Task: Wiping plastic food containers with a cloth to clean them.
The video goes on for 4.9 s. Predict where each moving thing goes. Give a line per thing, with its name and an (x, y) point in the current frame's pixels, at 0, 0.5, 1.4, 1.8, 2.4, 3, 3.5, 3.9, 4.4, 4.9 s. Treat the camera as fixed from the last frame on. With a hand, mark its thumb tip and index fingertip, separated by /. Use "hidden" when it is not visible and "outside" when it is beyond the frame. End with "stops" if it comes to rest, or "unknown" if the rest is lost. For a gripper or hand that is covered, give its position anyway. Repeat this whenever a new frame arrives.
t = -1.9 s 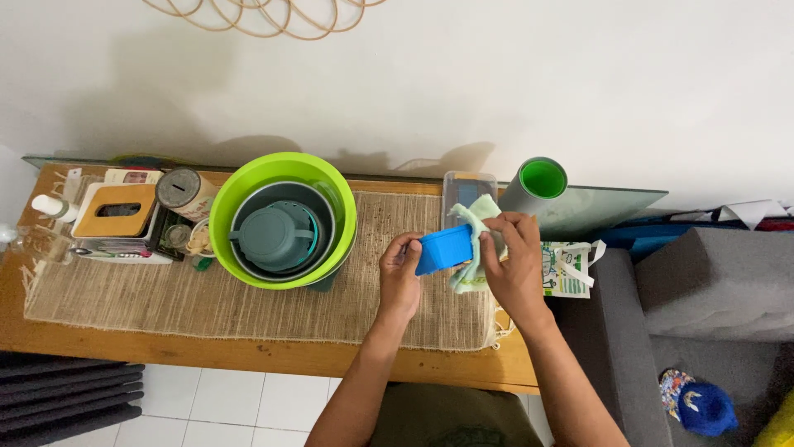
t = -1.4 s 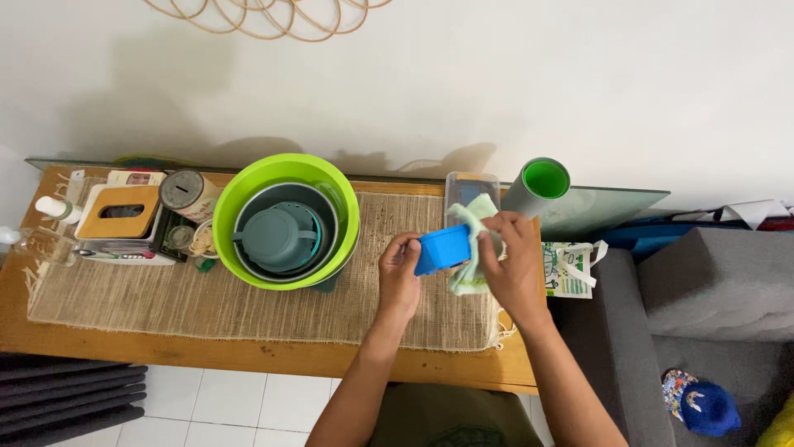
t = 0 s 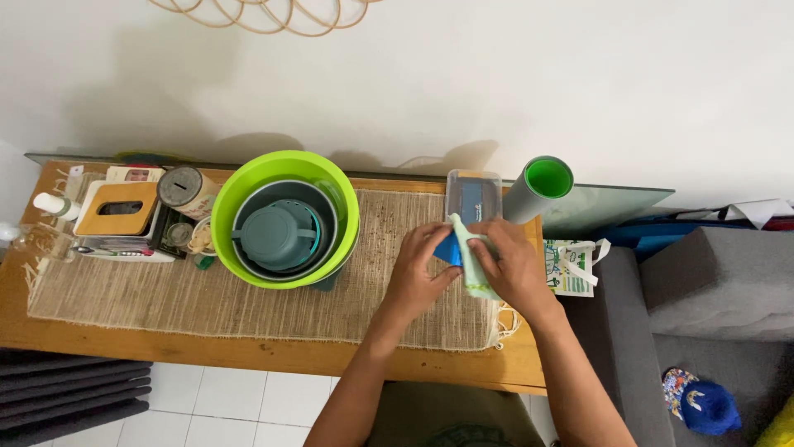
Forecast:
pale green cloth: (473, 257) (484, 244) (467, 235) (480, 233) (466, 233) (463, 230) (460, 230) (483, 227) (488, 230) (491, 228)
left hand: (462, 269)/(452, 228) (458, 264)/(437, 224) (458, 260)/(444, 229) (460, 261)/(444, 225) (455, 260)/(443, 228) (451, 258)/(439, 228) (451, 256)/(440, 227) (449, 253)/(432, 217) (449, 259)/(430, 223) (455, 260)/(434, 223)
right hand: (470, 240)/(465, 234) (488, 234)/(488, 227) (460, 245)/(456, 236) (480, 239)/(472, 234) (465, 245)/(453, 237) (458, 247)/(448, 237) (453, 247)/(442, 237) (484, 232)/(472, 222) (490, 234)/(482, 222) (498, 228)/(488, 221)

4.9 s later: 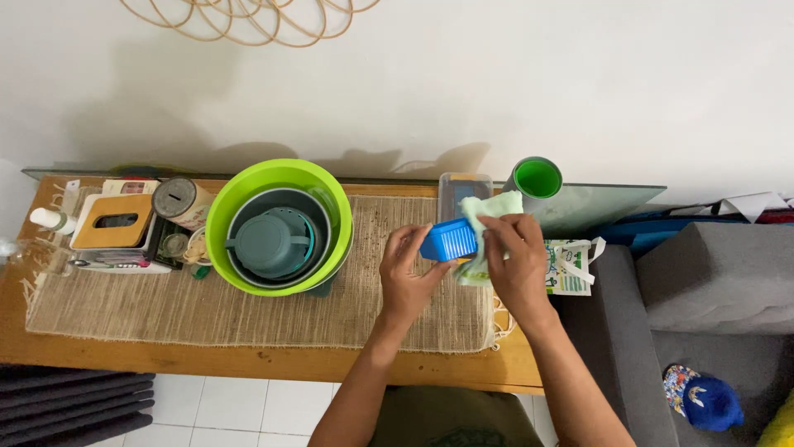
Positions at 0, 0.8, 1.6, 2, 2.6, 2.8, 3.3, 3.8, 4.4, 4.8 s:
blue plastic food container: (449, 241) (440, 253) (451, 243) (447, 243) (453, 244) (442, 252) (442, 244) (439, 241) (436, 251) (447, 242)
pale green cloth: (484, 228) (461, 234) (488, 234) (484, 235) (491, 236) (465, 234) (467, 222) (469, 221) (461, 232) (482, 232)
left hand: (450, 261)/(427, 225) (458, 259)/(442, 227) (453, 262)/(433, 225) (450, 261)/(429, 225) (455, 262)/(435, 225) (459, 263)/(444, 230) (453, 256)/(439, 224) (451, 256)/(434, 223) (449, 264)/(434, 232) (448, 261)/(426, 225)
right hand: (491, 229)/(480, 221) (459, 242)/(448, 236) (493, 233)/(488, 222) (490, 232)/(480, 223) (499, 235)/(491, 222) (462, 252)/(450, 241) (464, 240)/(454, 229) (469, 236)/(457, 226) (457, 249)/(447, 237) (490, 230)/(482, 218)

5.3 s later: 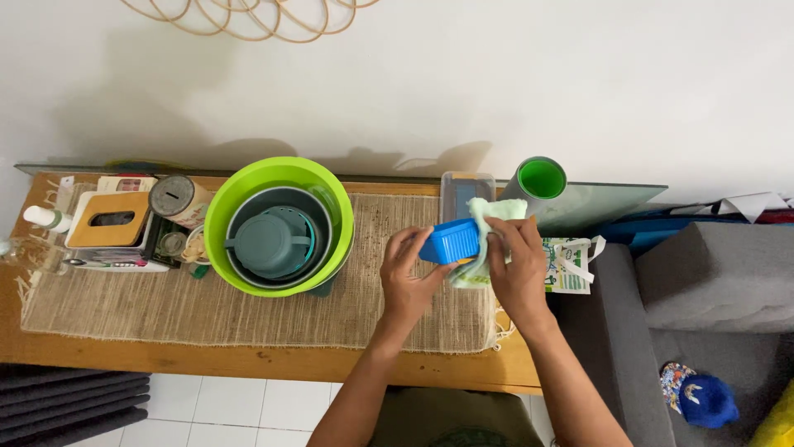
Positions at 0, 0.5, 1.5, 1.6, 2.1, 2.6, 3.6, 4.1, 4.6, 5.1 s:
blue plastic food container: (450, 242) (452, 238) (444, 230) (447, 226) (444, 234) (447, 238) (443, 232) (449, 237) stops
pale green cloth: (486, 233) (487, 227) (472, 220) (479, 218) (479, 226) (481, 231) (473, 224) (477, 229) stops
left hand: (452, 263)/(429, 225) (449, 257)/(429, 221) (451, 247)/(431, 211) (448, 245)/(426, 208) (445, 254)/(424, 217) (446, 256)/(426, 220) (447, 249)/(429, 213) (456, 254)/(438, 218) stops
right hand: (494, 232)/(487, 220) (495, 228)/(484, 216) (477, 225)/(467, 215) (486, 218)/(477, 205) (488, 226)/(480, 211) (490, 230)/(478, 219) (482, 227)/(466, 215) (487, 228)/(473, 214) (484, 233)/(469, 223) (481, 233)/(466, 223)

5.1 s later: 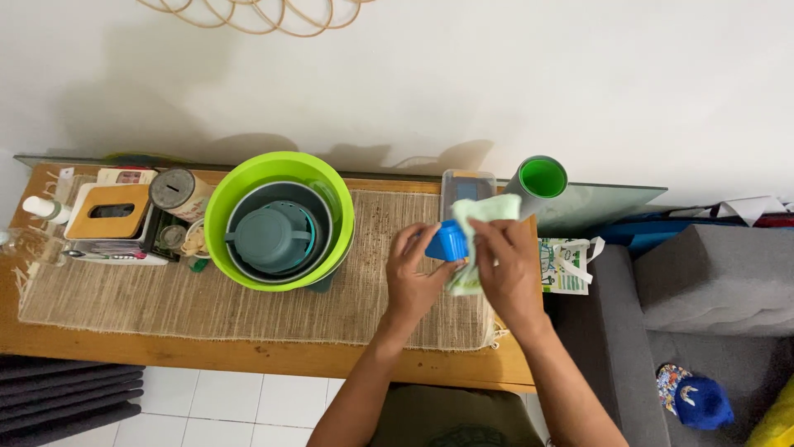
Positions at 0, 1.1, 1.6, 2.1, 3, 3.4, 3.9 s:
pale green cloth: (475, 233) (488, 273) (490, 248) (483, 246) (471, 246) (480, 243) (487, 247)
left hand: (454, 259)/(437, 223) (461, 275)/(457, 231) (452, 265)/(436, 224) (451, 264)/(436, 227) (453, 262)/(439, 229) (449, 261)/(434, 226) (449, 262)/(433, 226)
right hand: (483, 233)/(468, 223) (491, 239)/(486, 227) (507, 230)/(502, 223) (495, 235)/(488, 226) (477, 246)/(462, 239) (494, 236)/(479, 228) (501, 233)/(489, 222)

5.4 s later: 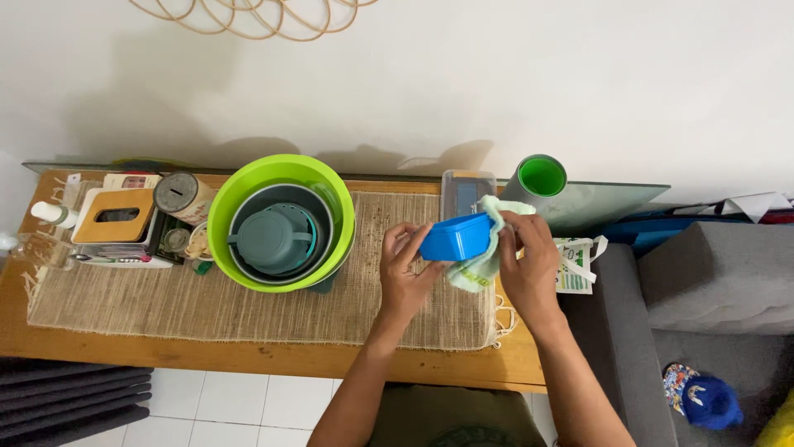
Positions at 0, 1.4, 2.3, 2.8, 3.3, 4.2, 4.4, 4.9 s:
blue plastic food container: (455, 238) (446, 238) (440, 243) (443, 246) (440, 246) (447, 240) stops
pale green cloth: (489, 245) (478, 241) (464, 236) (470, 240) (466, 237) (478, 229) (482, 235) (483, 237)
right hand: (507, 228)/(499, 214) (493, 229)/(479, 216) (470, 239)/(453, 231) (476, 242)/(459, 233) (472, 243)/(453, 236) (489, 233)/(471, 225) (498, 228)/(482, 218) (497, 234)/(478, 224)

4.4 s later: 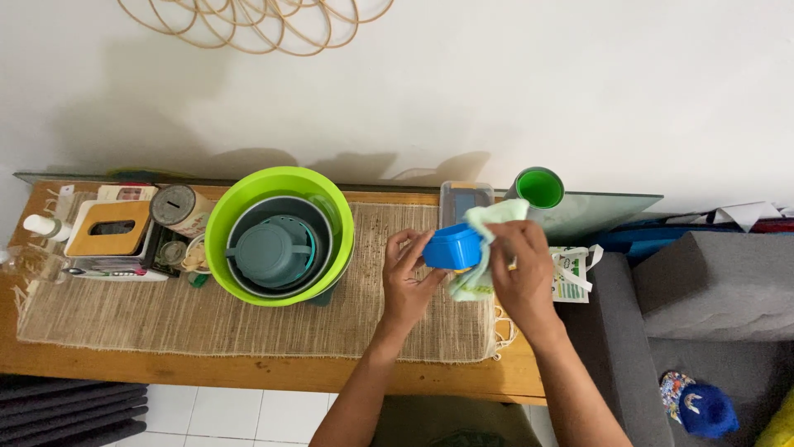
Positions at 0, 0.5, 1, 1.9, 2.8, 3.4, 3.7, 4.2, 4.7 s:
blue plastic food container: (452, 248) (452, 248) (449, 252) (448, 240) (433, 258) (441, 256) (442, 255) (438, 256) (435, 256)
pale green cloth: (484, 245) (484, 247) (481, 250) (477, 276) (455, 261) (443, 300) (435, 279) (432, 294) (452, 267)
left hand: (448, 266)/(428, 229) (446, 268)/(427, 233) (446, 270)/(428, 236) (434, 265)/(414, 222) (402, 264)/(412, 228) (394, 259)/(414, 226) stops
right hand: (499, 238)/(484, 228) (499, 243)/(480, 234) (493, 248)/(476, 238) (489, 265)/(481, 256) (461, 252)/(449, 242) (432, 274)/(431, 295) (426, 274)/(409, 259) (439, 300)/(417, 288) (426, 285)/(435, 283)

